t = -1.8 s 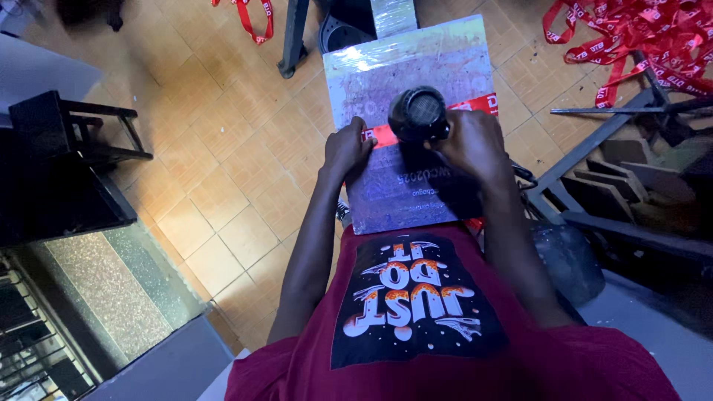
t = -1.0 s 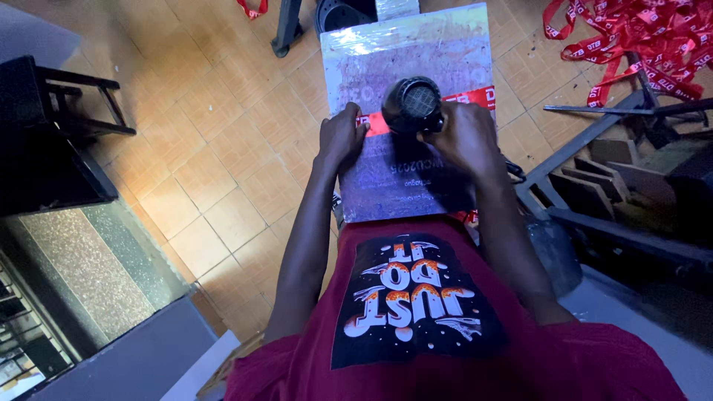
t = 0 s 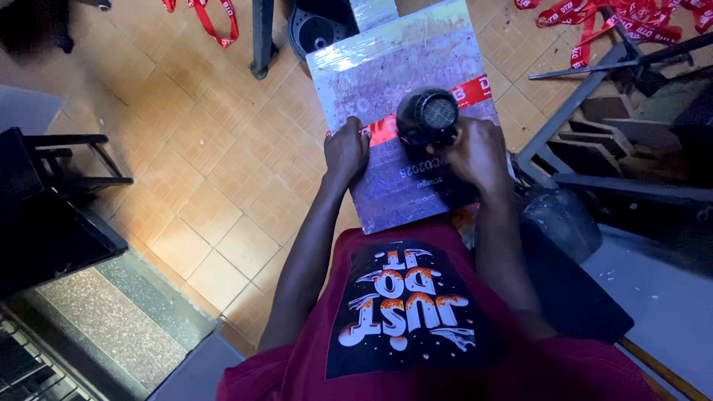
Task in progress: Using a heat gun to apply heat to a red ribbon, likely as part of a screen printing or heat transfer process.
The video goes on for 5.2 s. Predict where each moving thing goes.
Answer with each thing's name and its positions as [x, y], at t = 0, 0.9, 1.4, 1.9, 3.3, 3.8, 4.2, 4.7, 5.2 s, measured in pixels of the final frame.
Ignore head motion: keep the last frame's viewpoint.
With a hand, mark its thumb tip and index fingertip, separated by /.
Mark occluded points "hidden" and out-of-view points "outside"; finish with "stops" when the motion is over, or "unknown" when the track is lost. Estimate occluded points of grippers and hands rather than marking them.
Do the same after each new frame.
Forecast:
black heat gun: [430, 118] [424, 116] [427, 111] [427, 110] [401, 129] [425, 118] [433, 107] [423, 120] [385, 135]
red ribbon with white lettering: [387, 129] [382, 133] [384, 133] [385, 132] [430, 107] [384, 131] [391, 129] [381, 137] [415, 113]
left hand: [368, 133]/[360, 129] [349, 139]/[345, 137] [356, 143]/[348, 139] [363, 138]/[355, 133] [364, 136]/[354, 131] [366, 137]/[355, 130] [370, 136]/[359, 129] [365, 140]/[358, 135] [350, 136]/[347, 135]
right hand: [432, 147]/[445, 136] [432, 144]/[443, 129] [432, 141]/[447, 128] [432, 137]/[445, 126] [415, 156]/[428, 137] [434, 150]/[447, 134] [440, 138]/[454, 125] [434, 144]/[446, 129] [401, 158]/[412, 142]

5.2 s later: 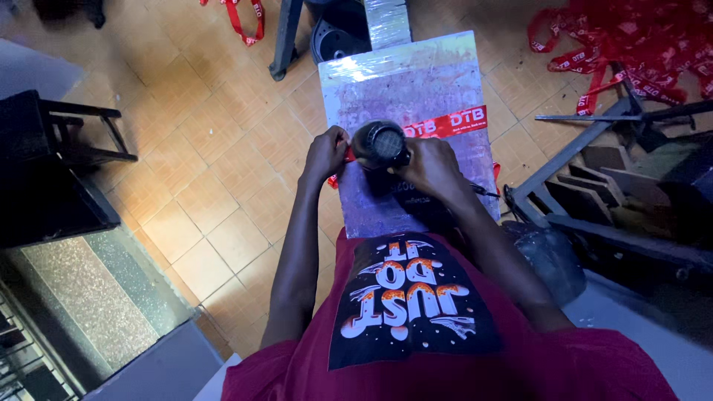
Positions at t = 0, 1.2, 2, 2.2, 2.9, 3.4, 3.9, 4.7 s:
black heat gun: [381, 146] [420, 117] [449, 117] [447, 117] [428, 125] [427, 127] [415, 129] [400, 130]
red ribbon with white lettering: [414, 130] [392, 132] [397, 136] [395, 138] [383, 141] [385, 140] [377, 142] [368, 144]
left hand: [350, 142]/[347, 141] [417, 150]/[417, 88] [348, 133]/[319, 110] [342, 145]/[323, 136] [360, 146]/[351, 143] [365, 143]/[355, 138] stops
right hand: [393, 169]/[406, 156] [432, 150]/[445, 138] [451, 145]/[461, 138] [452, 145]/[461, 138] [438, 153]/[446, 145] [438, 156]/[446, 145] [432, 154]/[437, 145] [415, 155]/[423, 144]

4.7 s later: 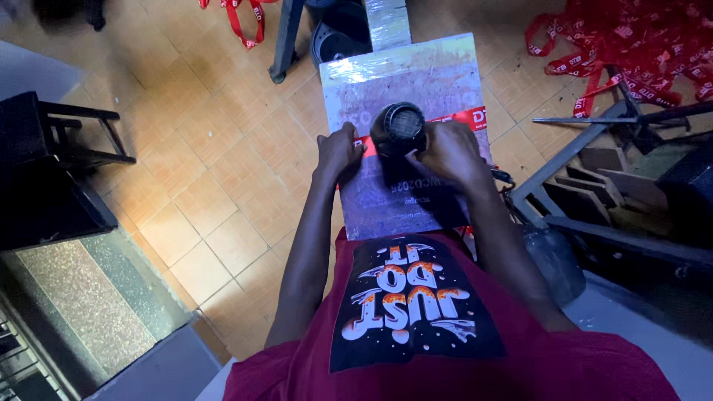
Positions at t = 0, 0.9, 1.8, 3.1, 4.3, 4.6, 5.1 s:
black heat gun: [400, 130] [423, 128] [430, 119] [422, 128] [422, 133] stops
red ribbon with white lettering: [368, 145] [385, 141] [391, 146] [381, 144] stops
right hand: [415, 155]/[423, 144] [442, 156]/[444, 146] [443, 148]/[451, 140] [432, 156]/[442, 146] [431, 159]/[439, 150] [431, 159]/[443, 153] [423, 162]/[439, 150]

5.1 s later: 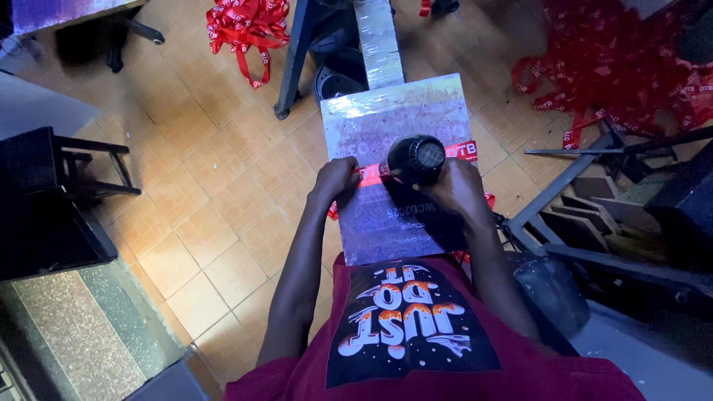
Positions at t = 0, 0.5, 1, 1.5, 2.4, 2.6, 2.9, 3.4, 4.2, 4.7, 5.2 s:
left hand: [360, 176]/[355, 171] [354, 176]/[351, 172] [352, 180]/[347, 174] [356, 177]/[350, 169] [365, 180]/[355, 167] [367, 182]/[356, 166] [370, 184]/[357, 165] [371, 187]/[356, 166] [369, 186]/[357, 163] [374, 173]/[365, 168] [367, 176]/[361, 168]
right hand: [417, 185]/[433, 175] [423, 179]/[439, 171] [416, 176]/[427, 172] [428, 172]/[437, 169] [418, 183]/[429, 177] [420, 187]/[431, 180] [424, 176]/[433, 173] [425, 182]/[435, 177] [415, 182]/[430, 172] [423, 176]/[439, 172] [419, 182]/[431, 173]

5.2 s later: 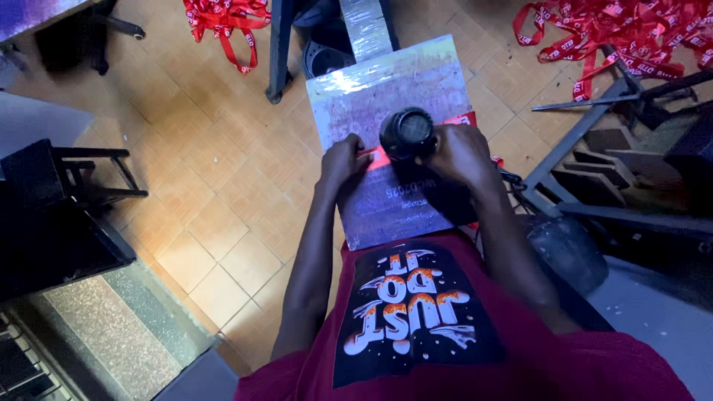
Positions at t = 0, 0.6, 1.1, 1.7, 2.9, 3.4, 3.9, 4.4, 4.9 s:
black heat gun: [409, 134] [404, 130] [401, 139] [423, 133] [426, 125] [394, 134] [393, 145] [398, 139] [422, 134]
red ribbon with white lettering: [377, 157] [373, 151] [371, 153] [383, 148] [384, 146] [363, 153] [434, 126] [366, 153] [385, 147]
right hand: [420, 157]/[432, 146] [417, 155]/[429, 146] [413, 165]/[423, 153] [428, 159]/[441, 150] [433, 151]/[443, 142] [420, 146]/[420, 139] [415, 157]/[418, 151] [418, 149]/[424, 149] [435, 159]/[445, 149]

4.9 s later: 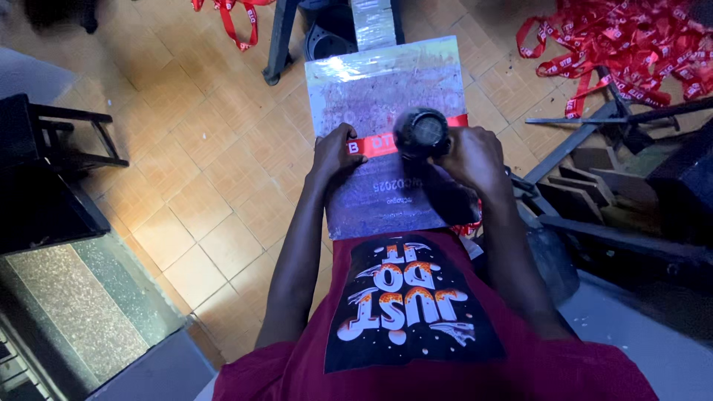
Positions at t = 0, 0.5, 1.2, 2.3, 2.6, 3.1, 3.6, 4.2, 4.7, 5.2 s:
black heat gun: [423, 134] [426, 135] [424, 124] [402, 142] [423, 134] [413, 136] [412, 136] [425, 130] [437, 124] [411, 142]
red ribbon with white lettering: [383, 144] [382, 144] [385, 140] [366, 146] [381, 142] [375, 146] [373, 149] [388, 146] [391, 142] [373, 147]
left hand: [364, 160]/[354, 135] [361, 152]/[356, 142] [377, 145]/[370, 133] [358, 146]/[353, 135] [360, 144]/[355, 137] [357, 140]/[355, 140] [358, 155]/[355, 143] [376, 150]/[370, 140] [362, 142]/[361, 140] [364, 143]/[359, 138]
right hand: [433, 160]/[444, 152] [429, 156]/[446, 151] [427, 149]/[442, 142] [413, 166]/[423, 155] [429, 158]/[440, 154] [421, 158]/[432, 154] [419, 154]/[431, 152] [427, 156]/[442, 150] [441, 147]/[452, 143] [424, 158]/[432, 155]

